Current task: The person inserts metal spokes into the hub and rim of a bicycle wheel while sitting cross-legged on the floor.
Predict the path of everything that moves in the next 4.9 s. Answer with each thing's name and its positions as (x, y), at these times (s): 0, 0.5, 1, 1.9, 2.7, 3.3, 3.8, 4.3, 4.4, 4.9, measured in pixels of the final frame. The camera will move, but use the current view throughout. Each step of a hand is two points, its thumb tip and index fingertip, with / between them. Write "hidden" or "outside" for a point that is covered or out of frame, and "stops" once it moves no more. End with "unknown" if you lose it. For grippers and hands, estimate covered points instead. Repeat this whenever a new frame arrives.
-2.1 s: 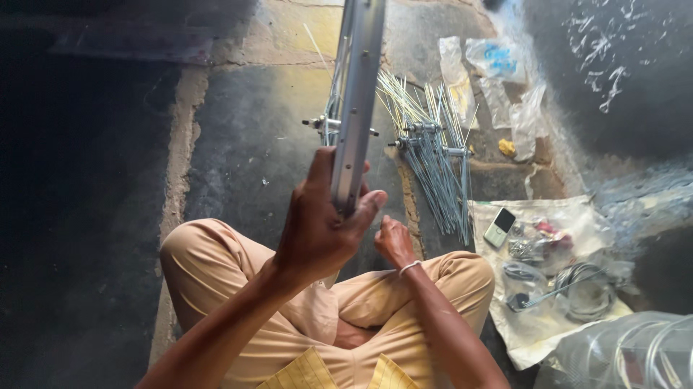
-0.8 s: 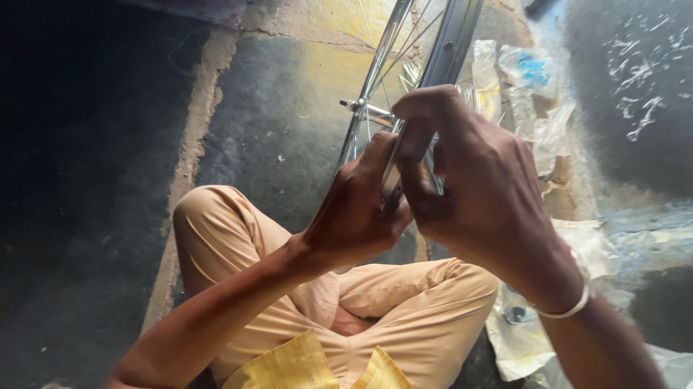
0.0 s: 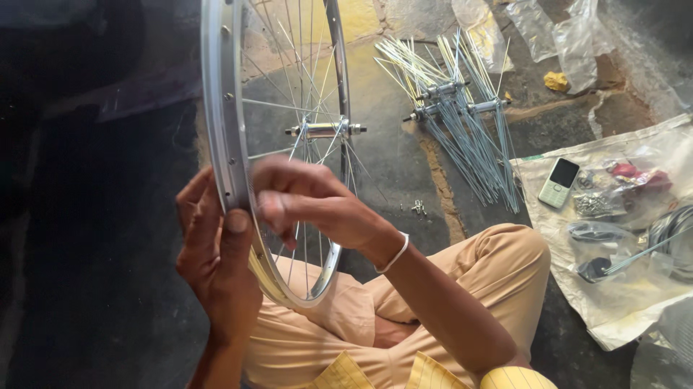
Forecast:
silver spoked bicycle wheel: (303, 130) (304, 127) (296, 129) (291, 142) (242, 136) (243, 140) (258, 145) (291, 133) stops
left hand: (239, 214)/(234, 176) (244, 201)/(241, 166) (316, 268)/(287, 234) (329, 211)/(291, 188) (332, 211)/(290, 167) (325, 216)/(294, 172) (237, 215)/(242, 180) (219, 235)/(223, 194) stops
right hand: (270, 206)/(248, 193) (275, 202)/(256, 190) (418, 158)/(419, 152) (436, 208)/(439, 206) (266, 201)/(232, 177) (273, 204)/(228, 179) (271, 195)/(248, 193) (246, 227)/(231, 218) (252, 231)/(239, 212) (249, 225)/(245, 218)

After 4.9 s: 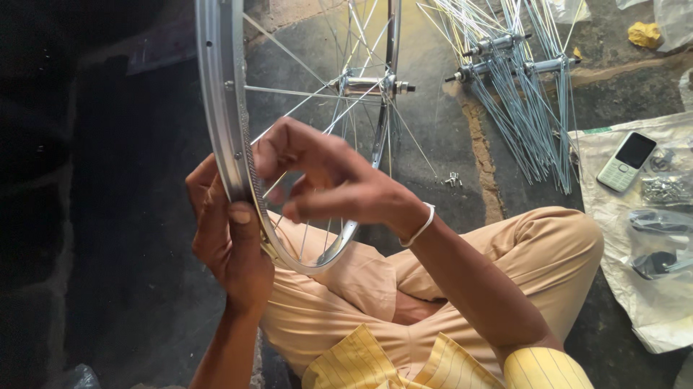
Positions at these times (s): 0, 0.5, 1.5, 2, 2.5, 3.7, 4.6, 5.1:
silver spoked bicycle wheel: (325, 97) (330, 93) (333, 98) (344, 90) (336, 82) (319, 97) (270, 114) (265, 118)
left hand: (240, 206)/(243, 159) (251, 217)/(260, 184) (337, 183)/(289, 134) (351, 192)/(295, 117) (361, 203)/(293, 115) (345, 193)/(309, 152) (363, 193)/(322, 152) (365, 192)/(323, 153)
right hand: (274, 199)/(269, 189) (290, 198)/(285, 182) (392, 163)/(395, 168) (384, 117)/(381, 89) (399, 87)/(402, 98) (431, 179)/(439, 159) (330, 163)/(321, 128) (324, 163)/(312, 134)

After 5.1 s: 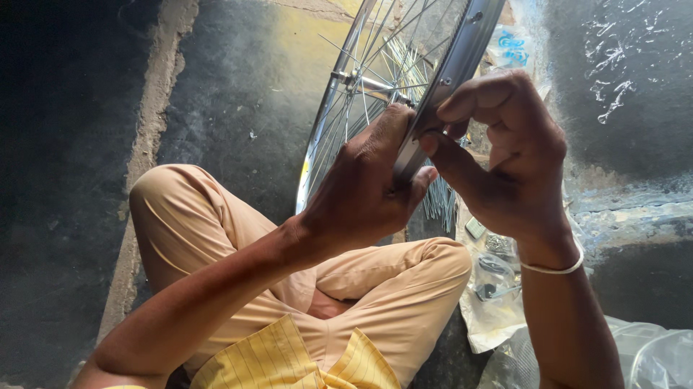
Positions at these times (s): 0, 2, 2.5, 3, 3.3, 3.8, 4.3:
silver spoked bicycle wheel: (390, 86) (387, 97) (385, 90) (376, 111) (396, 83) (388, 88) (390, 87)
left hand: (430, 173)/(425, 132) (310, 112)/(321, 98) (308, 105)/(311, 91) (324, 80)/(309, 57) (335, 110)/(320, 74) (306, 125)/(300, 85) (298, 137)/(291, 96)

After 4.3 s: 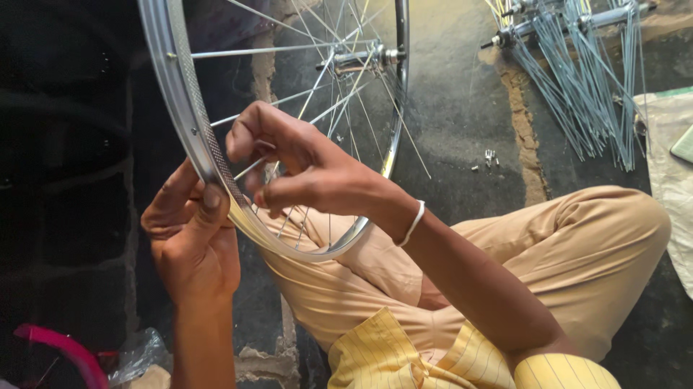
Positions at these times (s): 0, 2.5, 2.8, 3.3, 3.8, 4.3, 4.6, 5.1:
silver spoked bicycle wheel: (309, 81) hidden (284, 97) (256, 108) (266, 95) (231, 119) stops
left hand: (215, 192)/(205, 154) (259, 218)/(214, 171) (289, 163)/(255, 119) (283, 183)/(229, 162) (331, 182)/(300, 143) (333, 186)/(287, 152) (335, 190)/(298, 150) (255, 189)/(263, 169)

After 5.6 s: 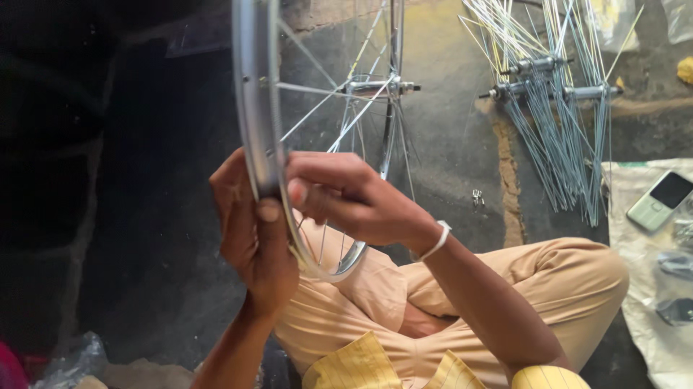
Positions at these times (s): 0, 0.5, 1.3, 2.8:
silver spoked bicycle wheel: (341, 97) (357, 97) (356, 98) (347, 83)
left hand: (270, 206)/(273, 161) (279, 212)/(274, 164) (271, 214)/(275, 167) (364, 203)/(312, 137)
right hand: (297, 198)/(294, 202) (303, 196)/(289, 193) (295, 205)/(294, 200) (390, 115)/(389, 114)

